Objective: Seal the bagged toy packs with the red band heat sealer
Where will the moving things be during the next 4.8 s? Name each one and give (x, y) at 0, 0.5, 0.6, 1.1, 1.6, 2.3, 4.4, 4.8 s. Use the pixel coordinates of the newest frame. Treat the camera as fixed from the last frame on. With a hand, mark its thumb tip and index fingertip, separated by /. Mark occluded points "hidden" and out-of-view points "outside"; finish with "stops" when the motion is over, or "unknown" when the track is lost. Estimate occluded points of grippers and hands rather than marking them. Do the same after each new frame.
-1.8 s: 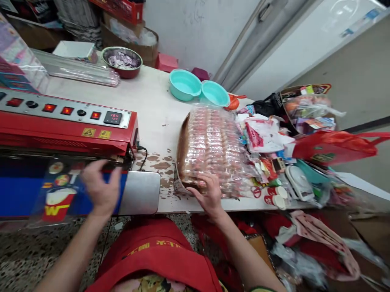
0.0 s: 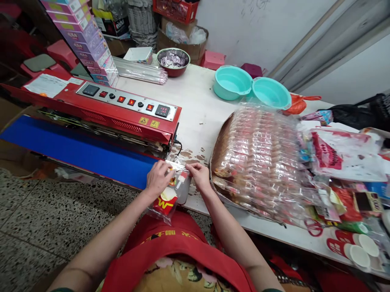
bagged fries toy pack: (169, 195) (168, 186) (168, 184) (157, 193) (157, 191) (160, 183) hidden hidden
left hand: (174, 168)/(173, 168) (166, 185)/(158, 177) (158, 186)/(149, 179) (141, 190)/(138, 183) (132, 184)/(129, 188) (135, 183)/(124, 172) unknown
right hand: (185, 164)/(188, 168) (191, 164)/(192, 168) (192, 164)/(194, 167) (185, 181)/(183, 178) (181, 179)/(189, 183) (187, 173)/(193, 170) unknown

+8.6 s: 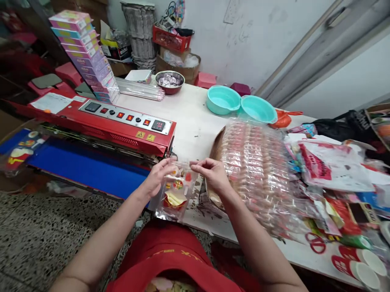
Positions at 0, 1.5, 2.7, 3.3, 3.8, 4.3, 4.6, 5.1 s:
bagged fries toy pack: (175, 193) (125, 180) (20, 148) hidden hidden hidden hidden hidden
bagged fries toy pack: hidden hidden (163, 196) (135, 186) (96, 170) (96, 170) (96, 170) hidden
bagged fries toy pack: hidden hidden hidden hidden (236, 176) (180, 198) (155, 198) (126, 181)
left hand: (177, 166)/(177, 160) (125, 158)/(115, 157) (168, 160)/(167, 165) (134, 164)/(127, 162) (176, 171)/(173, 165) (182, 164)/(180, 165) (162, 166)/(159, 167) (127, 161)/(119, 157)
right hand: (193, 166)/(196, 168) (206, 168)/(213, 161) (178, 170)/(181, 169) (183, 163)/(190, 156) (242, 163)/(245, 164) (195, 174)/(196, 172) (171, 170)/(175, 168) (206, 166)/(214, 157)

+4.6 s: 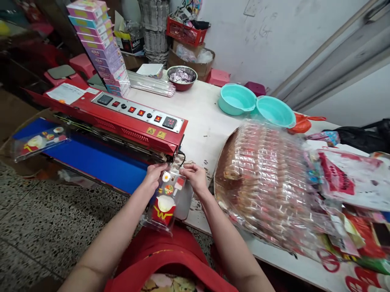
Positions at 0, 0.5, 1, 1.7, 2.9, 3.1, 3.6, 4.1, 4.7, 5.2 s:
bagged fries toy pack: (166, 200) (134, 178) (99, 160) (99, 160) hidden hidden hidden hidden hidden hidden
bagged fries toy pack: hidden hidden hidden (165, 198) (88, 155) (88, 155) (88, 155) hidden hidden hidden
bagged fries toy pack: hidden hidden hidden hidden (226, 186) (190, 193) (157, 190) (28, 133) stops
left hand: (170, 165)/(167, 166) (135, 156)/(127, 153) (192, 167)/(188, 154) (172, 165)/(169, 165) (212, 160)/(207, 148) (191, 157)/(189, 160) (162, 167)/(158, 164) (148, 160)/(140, 153) (208, 158)/(204, 156) (165, 165)/(163, 165)
right hand: (180, 170)/(184, 168) (217, 168)/(226, 160) (275, 160)/(274, 161) (182, 172)/(186, 170) (242, 166)/(241, 165) (203, 169)/(204, 167) (171, 160)/(177, 159) (252, 162)/(256, 161) (224, 169)/(224, 167) (174, 164)/(179, 163)

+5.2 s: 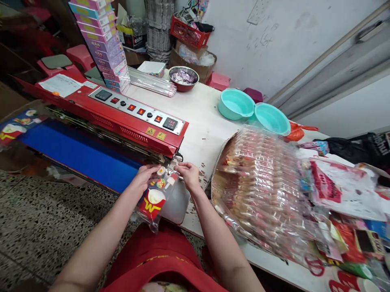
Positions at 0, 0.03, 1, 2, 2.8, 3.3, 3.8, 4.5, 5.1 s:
bagged fries toy pack: (157, 195) (154, 193) (84, 153) hidden hidden hidden hidden hidden hidden
bagged fries toy pack: hidden hidden hidden (157, 191) (95, 156) (95, 156) (95, 156) hidden hidden
bagged fries toy pack: hidden hidden hidden hidden (253, 159) (197, 200) (158, 192) (107, 162) (107, 162)
bagged fries toy pack: hidden hidden hidden hidden hidden hidden hidden (252, 150) (190, 198)
left hand: (164, 167)/(161, 166) (161, 166)/(158, 165) (216, 168)/(207, 151) (160, 166)/(155, 164) (170, 170)/(167, 164) (197, 160)/(194, 162) (165, 166)/(159, 164) (162, 167)/(158, 161) (187, 162)/(183, 163)
right hand: (173, 165)/(178, 165) (171, 163)/(177, 163) (256, 168)/(254, 167) (171, 162)/(177, 161) (255, 152)/(258, 154) (208, 173)/(209, 171) (174, 162)/(178, 162) (252, 149)/(255, 152) (199, 173)/(199, 171)

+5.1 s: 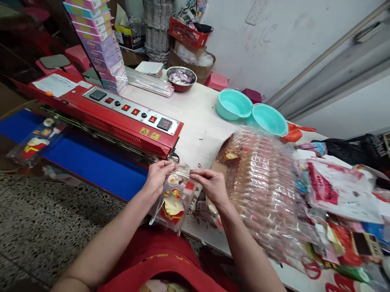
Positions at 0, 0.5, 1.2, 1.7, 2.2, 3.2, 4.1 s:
bagged fries toy pack: (174, 201) (145, 188) (91, 156) (91, 156) (91, 156) hidden hidden
bagged fries toy pack: hidden hidden (242, 145) (182, 192) (162, 197) (133, 182) (70, 138)
left hand: (178, 164)/(175, 164) (148, 164)/(143, 162) (165, 169)/(162, 164) (189, 160)/(185, 156) (173, 175)/(171, 167) (136, 160)/(128, 157) (188, 175)/(181, 161)
right hand: (190, 175)/(191, 173) (166, 158)/(170, 159) (250, 145)/(252, 146) (205, 165)/(205, 165) (186, 173)/(186, 176) (191, 152)/(197, 150) (266, 142)/(266, 142)

